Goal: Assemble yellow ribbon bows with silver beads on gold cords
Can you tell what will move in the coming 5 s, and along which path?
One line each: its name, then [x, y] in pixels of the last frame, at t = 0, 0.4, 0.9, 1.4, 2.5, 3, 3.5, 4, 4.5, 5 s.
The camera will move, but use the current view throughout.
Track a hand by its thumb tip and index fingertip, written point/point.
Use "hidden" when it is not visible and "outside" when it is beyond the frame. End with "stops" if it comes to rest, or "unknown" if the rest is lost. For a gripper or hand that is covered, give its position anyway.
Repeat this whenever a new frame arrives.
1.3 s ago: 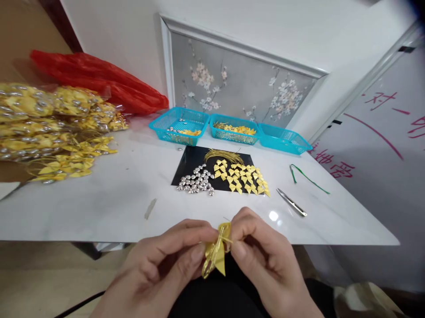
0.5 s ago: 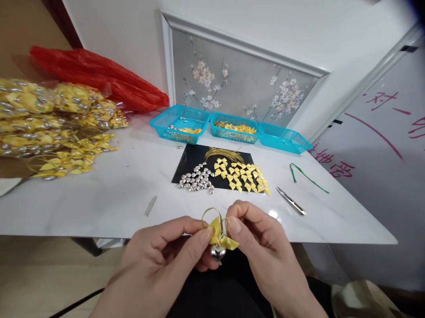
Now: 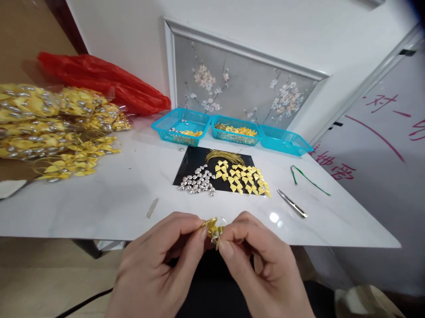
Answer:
yellow ribbon bow with silver bead and gold cord: [213, 231] [204, 226] [201, 227] [219, 244] [218, 241] [222, 245] [212, 245] [223, 241] [222, 234] [221, 233]
left hand: [199, 230]/[207, 239] [202, 218]/[197, 232] [196, 220]/[194, 215] [215, 236]/[218, 249] [199, 235]/[209, 226] [199, 238]/[212, 241] [193, 245]/[205, 233] [195, 237]/[217, 239] [198, 230]/[211, 241] [212, 231]/[225, 232]
right hand: [221, 239]/[217, 255] [221, 240]/[214, 257] [224, 222]/[221, 238] [229, 221]/[225, 233] [232, 189]/[210, 189] [209, 171]/[169, 169] [234, 231]/[225, 228] [224, 246]/[239, 264] [226, 235]/[232, 255] [228, 234]/[226, 254]

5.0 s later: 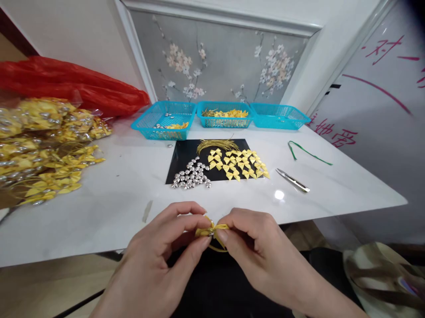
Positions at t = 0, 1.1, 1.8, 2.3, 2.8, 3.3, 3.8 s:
left hand: [203, 230]/[216, 230] [197, 230]/[212, 232] [208, 227]/[208, 228] [211, 222]/[212, 218] [205, 233]/[206, 229] [203, 230]/[216, 237] [204, 232]/[213, 238]
right hand: [221, 231]/[220, 252] [221, 228]/[211, 235] [221, 238]/[208, 238] [216, 230]/[215, 225] [215, 231]/[215, 236] [215, 230]/[212, 238] [213, 230]/[216, 236]

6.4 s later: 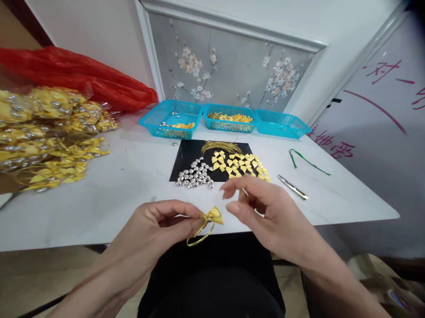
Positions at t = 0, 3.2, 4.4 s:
yellow ribbon bow with silver bead and gold cord: [208, 220] [203, 251] [211, 217]
left hand: [208, 220]/[204, 218] [220, 234]/[217, 249] [214, 216]/[211, 230]
right hand: [225, 205]/[219, 197] [212, 231]/[193, 236] [221, 218]/[214, 227]

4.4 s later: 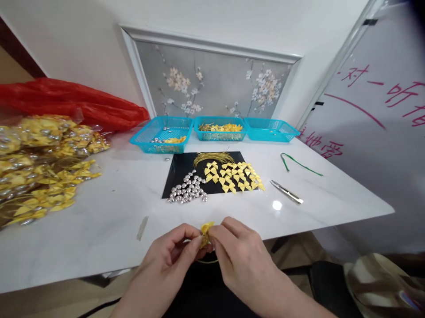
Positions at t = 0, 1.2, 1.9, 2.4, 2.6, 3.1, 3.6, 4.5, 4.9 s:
yellow ribbon bow with silver bead and gold cord: [206, 235] [212, 223] [218, 224] [214, 220] [213, 226] [200, 215] [210, 219] [214, 227] [218, 231]
silver thread snips: [287, 192] [287, 192] [287, 192] [287, 192] [287, 192] [288, 191] [290, 191] [241, 240] [241, 234]
left hand: [207, 234]/[206, 249] [212, 221]/[217, 229] [215, 221]/[215, 235] [216, 217]/[197, 226] [218, 222]/[204, 226] [200, 210]/[191, 216] [214, 222]/[209, 212] [209, 230]/[200, 223] [213, 234]/[206, 229]
right hand: [216, 235]/[209, 246] [224, 213]/[219, 221] [245, 184]/[245, 195] [244, 188]/[245, 201] [246, 188]/[247, 198] [266, 185]/[266, 194] [265, 186]/[262, 188] [246, 246]/[231, 249] [245, 238]/[228, 242]

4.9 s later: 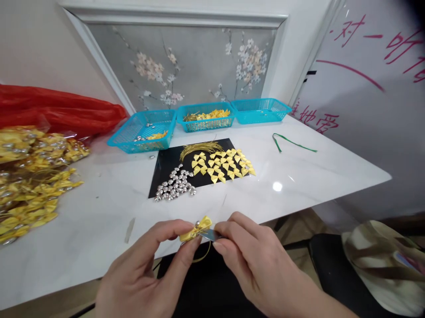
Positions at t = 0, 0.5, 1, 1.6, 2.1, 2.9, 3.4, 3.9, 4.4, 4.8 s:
yellow ribbon bow with silver bead and gold cord: [197, 231] [199, 224] [198, 218] [196, 230] [197, 234] [201, 233] [201, 235] [200, 233] [200, 233] [195, 231]
silver thread snips: [214, 235] [210, 223] [251, 180] [261, 187] stops
left hand: [190, 236]/[184, 230] [194, 226]/[187, 222] [191, 222]/[186, 221] [191, 233]/[190, 232] [198, 236]/[199, 241] [188, 235]/[197, 239] [190, 237]/[199, 239] [187, 235]/[199, 237] [184, 233]/[190, 216] [199, 233]/[201, 230]
right hand: [217, 239]/[208, 241] [219, 223]/[209, 236] [253, 182]/[247, 180] [206, 220]/[196, 232] [204, 225]/[200, 241] [199, 236]/[201, 233] [201, 229]/[206, 247] [210, 232]/[206, 242] [203, 230]/[207, 234] [211, 224]/[205, 220]

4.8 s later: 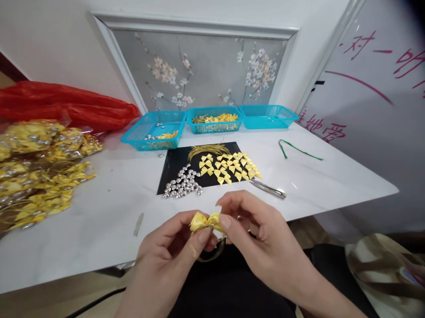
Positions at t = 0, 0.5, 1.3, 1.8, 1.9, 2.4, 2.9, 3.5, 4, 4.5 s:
yellow ribbon bow with silver bead and gold cord: [207, 224] [200, 231] [205, 236] [203, 237] [205, 232] [202, 231] [199, 229] [201, 243] [200, 251] [152, 255]
left hand: [210, 226]/[212, 224] [205, 232]/[197, 209] [197, 233]/[205, 234] [194, 235]/[200, 239] [194, 234]/[200, 234] [193, 230]/[200, 230] [200, 233]/[192, 223] [184, 249]/[200, 231] [203, 253]/[199, 235] [159, 255]/[158, 237]
right hand: [223, 218]/[217, 215] [222, 224]/[208, 232] [222, 220]/[214, 233] [211, 243]/[200, 234] [210, 233]/[199, 235] [211, 223]/[197, 238] [223, 215]/[211, 207] [189, 228]/[205, 227] [194, 243]/[193, 225] [134, 256]/[159, 246]

